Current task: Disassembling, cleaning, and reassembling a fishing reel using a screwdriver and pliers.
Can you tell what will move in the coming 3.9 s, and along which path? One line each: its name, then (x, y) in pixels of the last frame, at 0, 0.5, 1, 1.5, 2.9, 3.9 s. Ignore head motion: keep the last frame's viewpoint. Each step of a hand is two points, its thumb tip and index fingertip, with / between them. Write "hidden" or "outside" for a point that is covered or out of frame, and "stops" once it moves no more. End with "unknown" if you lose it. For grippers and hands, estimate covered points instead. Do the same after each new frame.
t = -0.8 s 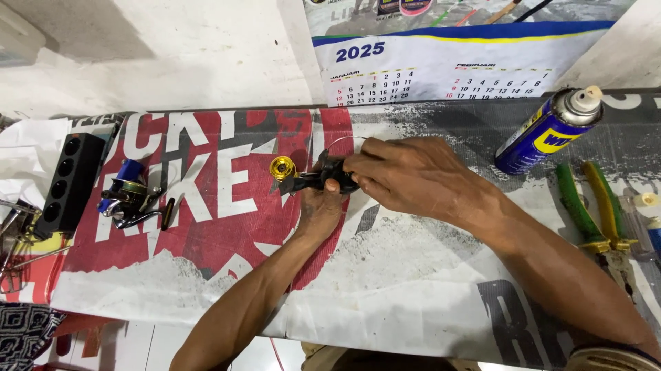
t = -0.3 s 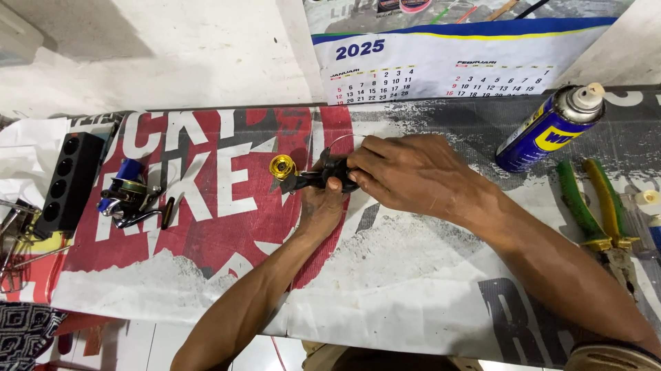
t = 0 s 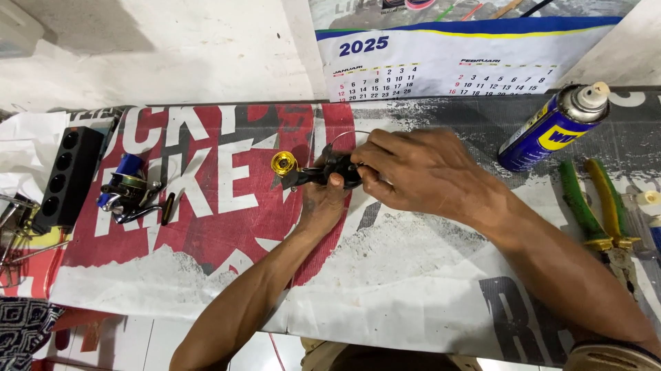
black fishing reel body: (330, 171) (281, 156) (236, 154) stops
small metal nut: hidden (388, 151) (339, 179) (325, 188) hidden hidden
left hand: (340, 171)/(338, 154) (257, 156)/(305, 146) (201, 156)/(253, 140) stops
right hand: (361, 170)/(375, 171) (391, 153)/(389, 147) (341, 180)/(334, 177) (330, 193)/(321, 185) (332, 175)/(319, 171) (320, 192)/(315, 189)

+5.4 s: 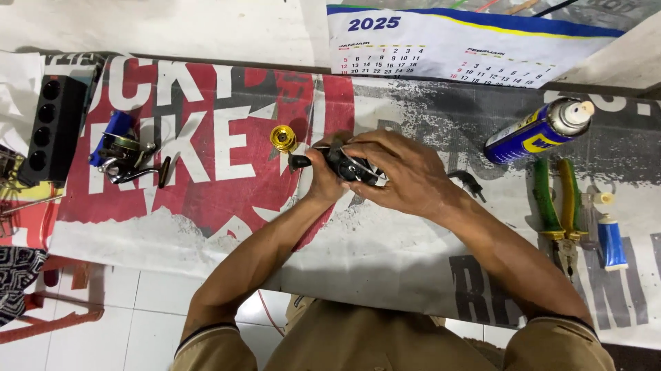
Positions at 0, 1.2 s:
left hand: (304, 155)/(367, 157) (314, 172)/(357, 147)

